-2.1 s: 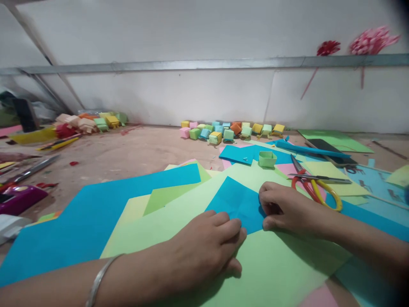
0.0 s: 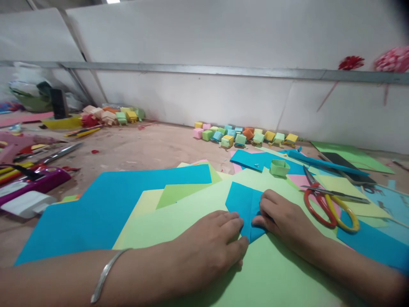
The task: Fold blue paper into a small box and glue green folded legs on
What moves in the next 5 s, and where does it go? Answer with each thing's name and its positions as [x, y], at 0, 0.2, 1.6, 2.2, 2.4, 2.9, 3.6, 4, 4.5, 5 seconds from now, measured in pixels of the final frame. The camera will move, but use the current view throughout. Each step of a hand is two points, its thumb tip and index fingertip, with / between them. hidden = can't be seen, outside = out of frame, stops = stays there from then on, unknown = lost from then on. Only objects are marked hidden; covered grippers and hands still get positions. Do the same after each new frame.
small blue paper square: [247, 211] [247, 211] [252, 210] [251, 209] [251, 210] [256, 205] [256, 223] [251, 219] [251, 219] [251, 215]
left hand: [245, 257]/[247, 244] [249, 264]/[241, 246] [257, 281]/[256, 238] [271, 291]/[266, 235] [263, 275]/[259, 245] [239, 230]/[238, 235] [251, 265]/[243, 250] [256, 291]/[246, 252] [256, 291]/[245, 251] [258, 297]/[261, 241]
right hand: [250, 215]/[265, 219] [250, 214]/[265, 219] [270, 222]/[282, 214] [269, 223]/[281, 215] [269, 222]/[281, 216] [284, 195]/[270, 195] [282, 255]/[278, 250] [259, 220]/[269, 225] stops

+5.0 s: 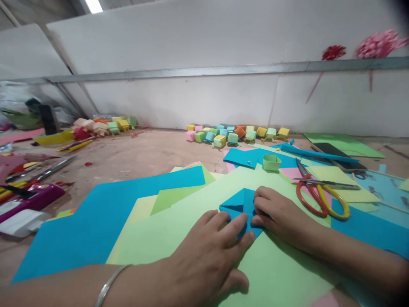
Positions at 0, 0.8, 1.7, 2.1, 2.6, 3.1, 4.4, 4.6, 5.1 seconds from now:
small blue paper square: [244, 211] [246, 211] [248, 207] [248, 220] [246, 218] [247, 221] stops
left hand: [252, 291]/[254, 236] [261, 292]/[260, 237] [235, 230]/[242, 225] [242, 261]/[241, 242] [247, 275]/[238, 244] [249, 287]/[239, 248] [248, 298]/[242, 247] stops
right hand: [251, 215]/[261, 219] [268, 216]/[273, 211] [273, 201]/[260, 205] [268, 249]/[268, 240] [250, 224]/[266, 224] [261, 229]/[271, 237] [255, 226]/[266, 236] [256, 231]/[270, 236] [255, 222]/[268, 233]

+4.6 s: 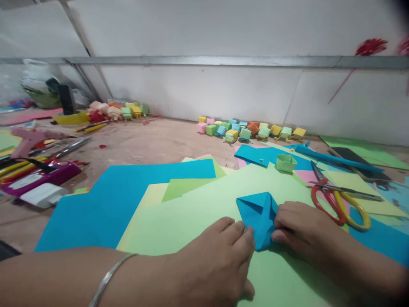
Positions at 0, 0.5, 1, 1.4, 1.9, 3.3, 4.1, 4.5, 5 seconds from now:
small blue paper square: [258, 220] [258, 220] [258, 220] [257, 219] [261, 217] [264, 215] [260, 212] [259, 210] [257, 210]
left hand: [256, 295]/[251, 244] [256, 296]/[250, 244] [255, 298]/[249, 251] [259, 283]/[248, 259] [261, 294]/[252, 254] [261, 238]/[254, 241] [247, 209]/[247, 216] [246, 206]/[249, 206] [246, 205]/[249, 206]
right hand: [271, 232]/[282, 238] [268, 222]/[280, 234] [264, 222]/[279, 231] [264, 223]/[277, 225] [266, 234]/[275, 224] [285, 238]/[283, 252] [271, 216]/[272, 223] [270, 214]/[270, 219] [270, 218]/[272, 215]

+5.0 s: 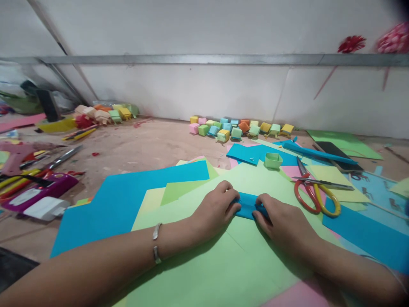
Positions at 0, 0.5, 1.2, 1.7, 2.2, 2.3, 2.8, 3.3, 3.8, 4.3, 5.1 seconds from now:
small blue paper square: [247, 206] [248, 207] [252, 202] [253, 201] [252, 200] [252, 200] [247, 202] [250, 200] [248, 195] [253, 202] [258, 204]
left hand: [237, 203]/[239, 203] [237, 206]/[244, 188] [243, 200]/[240, 203] [246, 202]/[240, 205] [236, 198]/[243, 196] [236, 196]/[243, 197] [240, 203]/[241, 189] [255, 211]/[251, 196] [242, 194]/[256, 187] [248, 199]/[259, 193] [257, 211]/[264, 207]
right hand: [258, 212]/[260, 209] [257, 209]/[254, 193] [260, 199]/[263, 199] [260, 199]/[258, 200] [264, 202]/[256, 200] [264, 202]/[257, 202] [261, 202]/[253, 199] [256, 208]/[257, 215] [274, 198]/[267, 196] [266, 200]/[261, 210] [267, 201]/[272, 204]

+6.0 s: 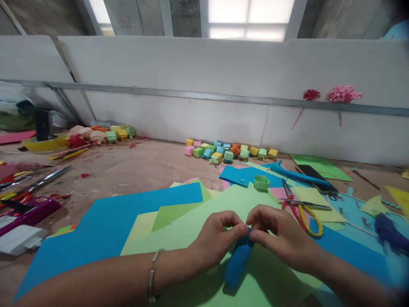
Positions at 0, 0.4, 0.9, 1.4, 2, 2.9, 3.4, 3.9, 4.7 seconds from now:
small blue paper square: [239, 258] [231, 224] [236, 215] [240, 231] [243, 234] [253, 233] [249, 230] [243, 225] [241, 227]
left hand: [252, 226]/[242, 235] [237, 222]/[240, 209] [247, 220]/[249, 208] [238, 231]/[250, 214] [248, 237]/[264, 226] [254, 239]/[257, 253] [251, 230]/[250, 247] [236, 222]/[241, 219] [237, 229]/[235, 239]
right hand: [248, 231]/[248, 228] [254, 220]/[245, 220] [252, 244]/[243, 237] [259, 231]/[250, 229] [265, 243]/[251, 237] [249, 234]/[250, 237] [253, 216]/[253, 226] [253, 209]/[251, 216] [245, 241]/[243, 246]

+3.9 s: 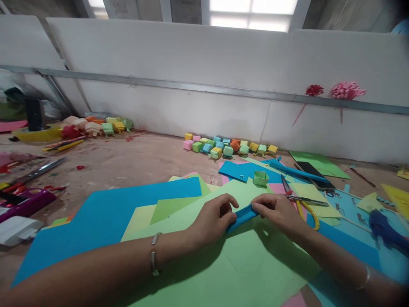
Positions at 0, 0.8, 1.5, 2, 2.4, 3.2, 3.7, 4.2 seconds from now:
small blue paper square: [242, 218] [240, 220] [242, 220] [243, 217] [241, 222] [239, 222] [240, 226] [236, 226]
left hand: [235, 216]/[240, 213] [236, 223]/[233, 232] [229, 232]/[228, 236] [225, 250]/[228, 239] [221, 246]/[230, 235] [223, 253]/[230, 241] [228, 227]/[234, 231] [233, 212]/[235, 207]
right hand: [252, 203]/[250, 210] [243, 234]/[242, 238] [260, 231]/[254, 228] [248, 230]/[237, 219] [253, 238]/[234, 216] [267, 223]/[261, 219] [245, 219]/[236, 213] [246, 213]/[241, 214]

